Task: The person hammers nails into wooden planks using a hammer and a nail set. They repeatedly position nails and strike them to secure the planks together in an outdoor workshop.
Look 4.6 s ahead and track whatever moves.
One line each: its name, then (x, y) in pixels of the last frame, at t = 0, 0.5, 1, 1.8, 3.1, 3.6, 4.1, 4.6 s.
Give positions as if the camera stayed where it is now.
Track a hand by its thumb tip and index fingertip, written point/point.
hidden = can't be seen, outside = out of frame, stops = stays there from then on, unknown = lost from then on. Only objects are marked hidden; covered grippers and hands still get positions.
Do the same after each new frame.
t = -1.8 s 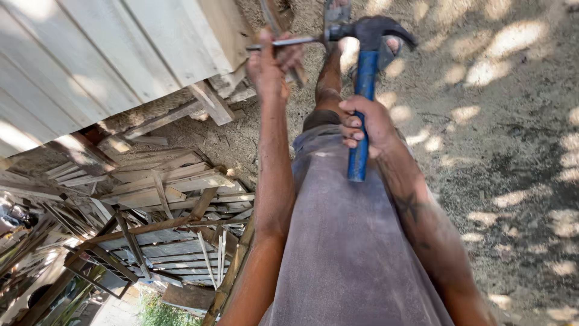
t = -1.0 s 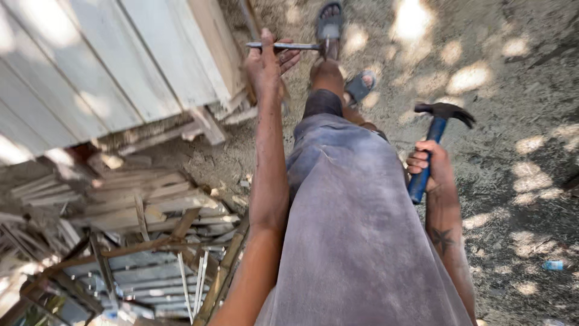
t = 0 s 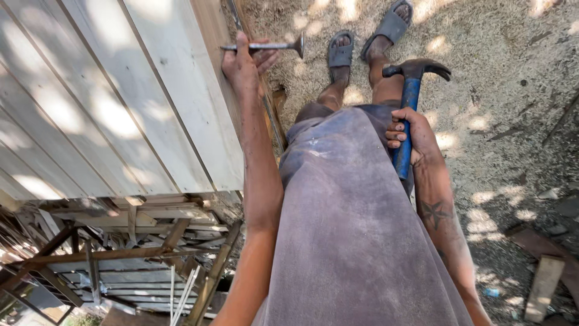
claw hammer with blue handle: (409, 103) (415, 83) (413, 94) (394, 99) (378, 110) (378, 106) (380, 107) (415, 101)
metal nail set with flared head: (264, 46) (266, 46) (274, 46) (262, 53) (265, 54) (266, 58) (261, 58) (259, 56)
left hand: (239, 31)/(252, 40) (242, 36)/(253, 44) (247, 32)/(260, 41) (235, 39)/(246, 46) (242, 37)/(253, 45) (243, 40)/(253, 47) (233, 41)/(246, 47) (231, 41)/(244, 48)
right hand: (395, 112)/(402, 119) (385, 80)/(388, 92) (398, 98)/(407, 107) (385, 110)/(394, 117) (366, 119)/(373, 125) (366, 115)/(373, 121) (368, 116)/(377, 122) (381, 101)/(387, 116)

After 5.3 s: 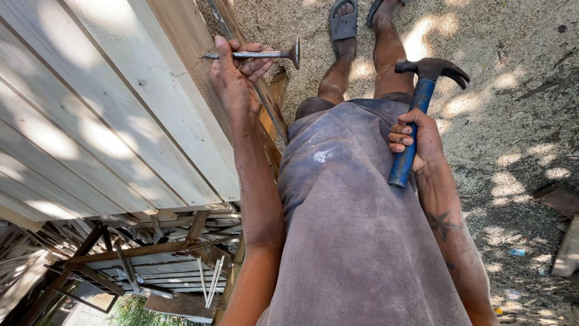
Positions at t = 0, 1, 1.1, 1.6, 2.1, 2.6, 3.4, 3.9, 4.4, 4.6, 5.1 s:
claw hammer with blue handle: (419, 105) (385, 86) (418, 83) (442, 89) (386, 94) (421, 95) (485, 74) (420, 72) (462, 66) (464, 46) outside
metal nail set with flared head: (254, 54) (255, 55) (257, 50) (250, 52) (265, 56) (260, 49) (253, 47) (263, 43) (255, 33) outside outside
left hand: (218, 42)/(237, 47) (216, 39)/(239, 43) (217, 40)/(239, 46) (212, 43)/(233, 48) (223, 40)/(247, 46) (224, 37)/(246, 42) (218, 40)/(240, 45) (226, 36)/(249, 41) (220, 12)/(245, 24) outside outside
right hand: (402, 116)/(412, 124) (367, 106)/(373, 110) (395, 102)/(403, 106) (429, 104)/(441, 113) (368, 117)/(371, 119) (409, 105)/(418, 115) (462, 72)/(468, 91) (400, 87)/(411, 95) (445, 80)/(452, 90) (444, 60)/(453, 69) outside

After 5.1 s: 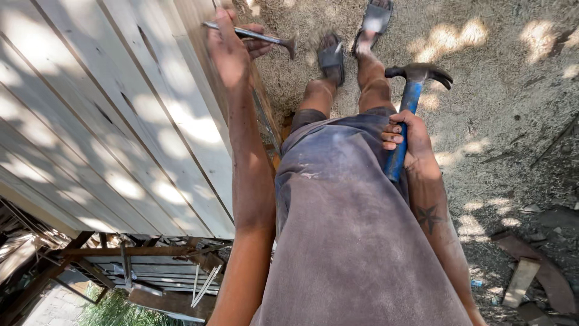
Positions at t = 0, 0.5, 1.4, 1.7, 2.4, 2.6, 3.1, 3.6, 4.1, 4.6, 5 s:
claw hammer with blue handle: (408, 107) (386, 98) (415, 94) (408, 87) (403, 105) (387, 103) (425, 100) (387, 90) (412, 106) (389, 100) (411, 70)
metal nail set with flared head: (250, 35) (252, 33) (255, 33) (254, 34) (254, 42) (254, 42) (251, 38) (254, 38) (259, 37) (259, 35) (257, 26)
right hand: (395, 119)/(402, 127) (373, 110)/(381, 116) (404, 103)/(409, 113) (380, 90)/(384, 104) (389, 116)/(397, 124) (374, 117)/(381, 121) (412, 108)/(417, 122) (370, 103)/(378, 111) (400, 114)/(407, 122) (378, 110)/(387, 117) (371, 76)/(377, 90)

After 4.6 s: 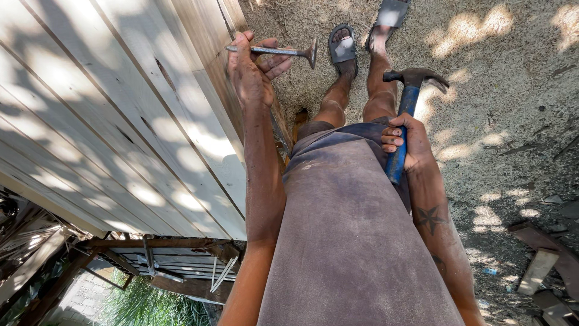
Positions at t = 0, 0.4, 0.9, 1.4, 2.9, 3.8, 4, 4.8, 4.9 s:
claw hammer with blue handle: (406, 110) (432, 92) (472, 72) outside outside outside outside outside outside
metal nail set with flared head: (272, 52) (270, 43) (278, 41) outside outside outside outside outside outside
left hand: (238, 36)/(249, 33) (236, 33)/(248, 33) (244, 19)/(263, 28) outside outside outside outside outside outside
right hand: (394, 121)/(404, 127) (389, 97)/(396, 111) (450, 80)/(459, 87) outside outside outside outside outside outside

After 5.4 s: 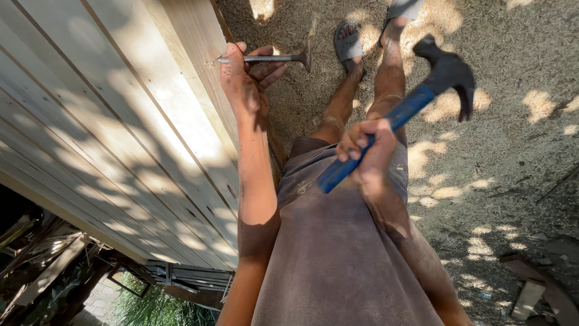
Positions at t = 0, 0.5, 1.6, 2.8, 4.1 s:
claw hammer with blue handle: (412, 104) (418, 103) (392, 106) (405, 105) (452, 86)
metal nail set with flared head: (264, 59) (262, 58) (273, 63) (265, 48) (277, 62)
left hand: (227, 45)/(242, 44) (227, 44)/(241, 44) (241, 46)/(257, 47) (232, 37)/(239, 27) (247, 40)/(262, 47)
right hand: (378, 113)/(385, 129) (398, 117)/(411, 125) (374, 123)/(384, 130) (389, 117)/(402, 123) (428, 103)/(441, 113)

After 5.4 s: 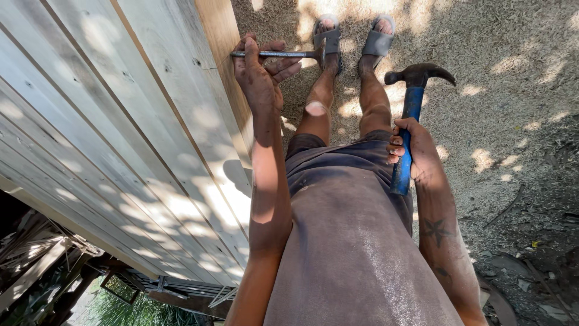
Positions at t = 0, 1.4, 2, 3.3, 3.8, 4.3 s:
claw hammer with blue handle: (411, 112) (395, 118) (478, 97) (421, 104) (371, 91) (505, 83)
metal nail set with flared head: (278, 54) (280, 48) (282, 47) (279, 47) (285, 47) (299, 34)
left hand: (247, 40)/(252, 32) (250, 33)/(256, 26) (250, 33)/(257, 26) (245, 34)/(255, 28) (250, 33)/(261, 29) (265, 18)/(280, 19)
right hand: (399, 119)/(400, 130) (379, 133)/(388, 139) (442, 100)/(448, 115) (407, 121)/(416, 124) (366, 105)/(373, 110) (479, 99)/(495, 108)

